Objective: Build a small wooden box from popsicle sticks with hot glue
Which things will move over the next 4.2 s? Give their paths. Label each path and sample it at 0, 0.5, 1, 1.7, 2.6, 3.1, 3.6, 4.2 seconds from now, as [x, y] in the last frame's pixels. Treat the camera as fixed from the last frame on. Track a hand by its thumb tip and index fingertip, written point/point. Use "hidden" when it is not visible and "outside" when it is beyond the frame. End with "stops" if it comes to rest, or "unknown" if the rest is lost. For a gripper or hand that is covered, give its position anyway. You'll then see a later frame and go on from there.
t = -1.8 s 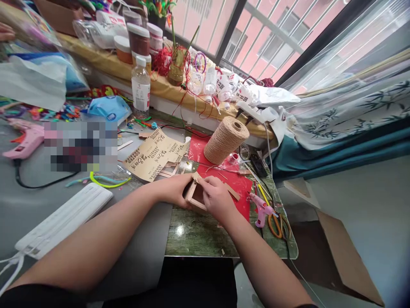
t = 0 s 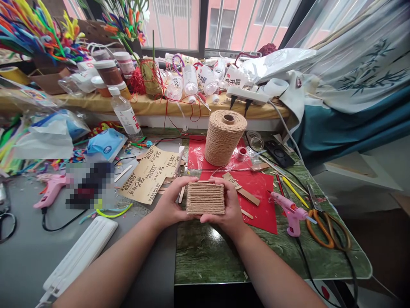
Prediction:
small wooden popsicle-stick box: [206, 198] [205, 197] [205, 193] [202, 188] [204, 191] [198, 202] [206, 186] [201, 186]
left hand: [200, 220]/[195, 180] [196, 217]/[193, 179] [195, 218]/[191, 174] [192, 200]/[192, 176] [193, 199]/[193, 176] [188, 212]/[191, 180] [188, 189]/[186, 177] [194, 192]/[193, 174]
right hand: [201, 222]/[217, 183] [205, 221]/[217, 182] [201, 214]/[216, 179] [205, 205]/[209, 178] [201, 203]/[209, 178] [212, 227]/[210, 195] [206, 201]/[203, 188] [200, 206]/[188, 201]

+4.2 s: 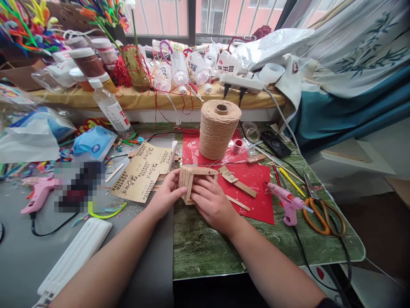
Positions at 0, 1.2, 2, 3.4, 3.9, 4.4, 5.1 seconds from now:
small wooden popsicle-stick box: [195, 182] [183, 197] [183, 206] [184, 208] [185, 216] [203, 189] [196, 195]
left hand: [188, 189]/[186, 170] [182, 181]/[187, 178] [186, 190]/[186, 179] [184, 195]/[187, 182] [184, 201]/[188, 188] [184, 187]/[176, 170] [198, 216]/[203, 210]
right hand: [195, 203]/[182, 198] [211, 188]/[204, 181] [200, 202]/[192, 188] [197, 209]/[191, 186] [200, 206]/[188, 185] [219, 185]/[208, 171] [212, 188]/[203, 174]

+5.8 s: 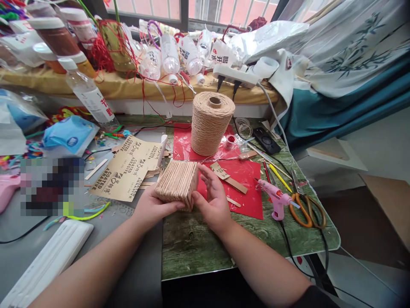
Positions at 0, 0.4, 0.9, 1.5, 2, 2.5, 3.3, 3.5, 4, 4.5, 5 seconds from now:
small wooden popsicle-stick box: [177, 184] [183, 190] [189, 201] [204, 191] [192, 194] [180, 194] [182, 190] [181, 192] [182, 193] [184, 196] [182, 191]
left hand: [184, 203]/[182, 188] [185, 206]/[188, 201] [185, 216]/[185, 215] [187, 213]/[190, 204] [183, 207]/[185, 211] [186, 220]/[188, 208] [180, 217]/[184, 192] [179, 219]/[182, 193] [181, 215]/[181, 199] [180, 219]/[182, 212] [180, 215]/[181, 207]
right hand: [193, 193]/[203, 168] [200, 187]/[196, 174] [207, 182]/[185, 182] [237, 175]/[193, 171] [223, 181]/[198, 168] [203, 197]/[196, 168] [201, 189]/[192, 174] [202, 191]/[192, 174] [204, 192]/[192, 173] [207, 194]/[194, 172] [203, 198]/[188, 176]

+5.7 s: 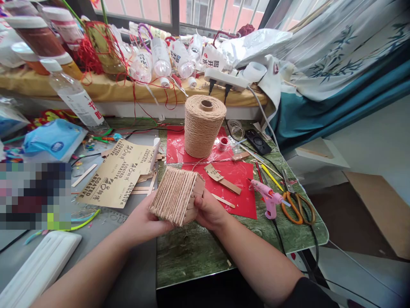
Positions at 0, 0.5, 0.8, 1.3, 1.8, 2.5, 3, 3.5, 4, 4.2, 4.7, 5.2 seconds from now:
small wooden popsicle-stick box: [177, 196] [174, 202] [183, 190] [178, 189] [183, 197] [177, 205] [179, 202] [190, 202] stops
popsicle stick: [224, 200] [224, 200] [224, 200] [224, 200] [224, 200] [224, 200] [224, 200] [224, 200] [226, 203] [224, 201] [223, 203] [240, 196]
left hand: [177, 219]/[178, 202] [175, 224]/[176, 218] [176, 211]/[178, 207] [178, 212]/[178, 209] [185, 221]/[194, 209] [178, 226]/[178, 183] [177, 223]/[172, 175] [184, 226]/[181, 183] [187, 220]/[182, 181] stops
right hand: [196, 201]/[180, 183] [198, 206]/[181, 181] [210, 189]/[187, 174] [273, 229]/[280, 219] [270, 215]/[274, 201] [256, 249]/[248, 243] [254, 247]/[248, 241] [257, 248]/[251, 244] [245, 221]/[242, 221] [241, 213]/[235, 211] [241, 210]/[241, 216] [255, 207]/[251, 207]

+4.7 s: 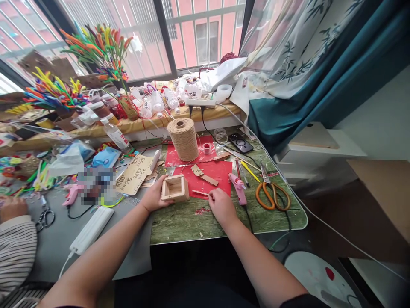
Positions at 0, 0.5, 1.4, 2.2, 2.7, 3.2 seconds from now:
popsicle stick: [201, 192] [212, 186] [209, 188] stops
brown cardboard strip: [209, 180] [209, 180] [209, 180] [200, 192] [196, 193] [196, 193]
right hand: [210, 195]/[209, 199] [217, 192]/[215, 192] [214, 192]/[210, 189] [210, 193]/[208, 194] [211, 193]/[210, 194] [207, 192]/[207, 189]

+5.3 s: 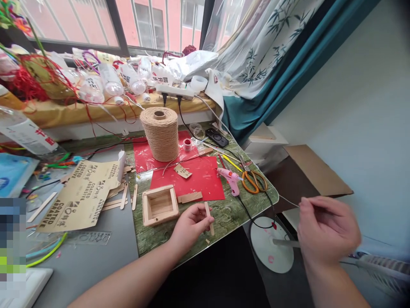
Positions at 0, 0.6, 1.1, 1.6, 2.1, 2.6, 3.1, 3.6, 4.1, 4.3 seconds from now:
popsicle stick: [209, 218] [211, 218] [210, 212] [212, 217] [202, 212] [212, 216] [210, 212] [206, 208] stops
left hand: [215, 215]/[210, 211] [211, 216]/[210, 214] [213, 215]/[213, 211] [210, 212]/[211, 212] [206, 210]/[209, 217] [213, 221]/[212, 229] [209, 217]/[210, 226] [207, 212]/[208, 222] stops

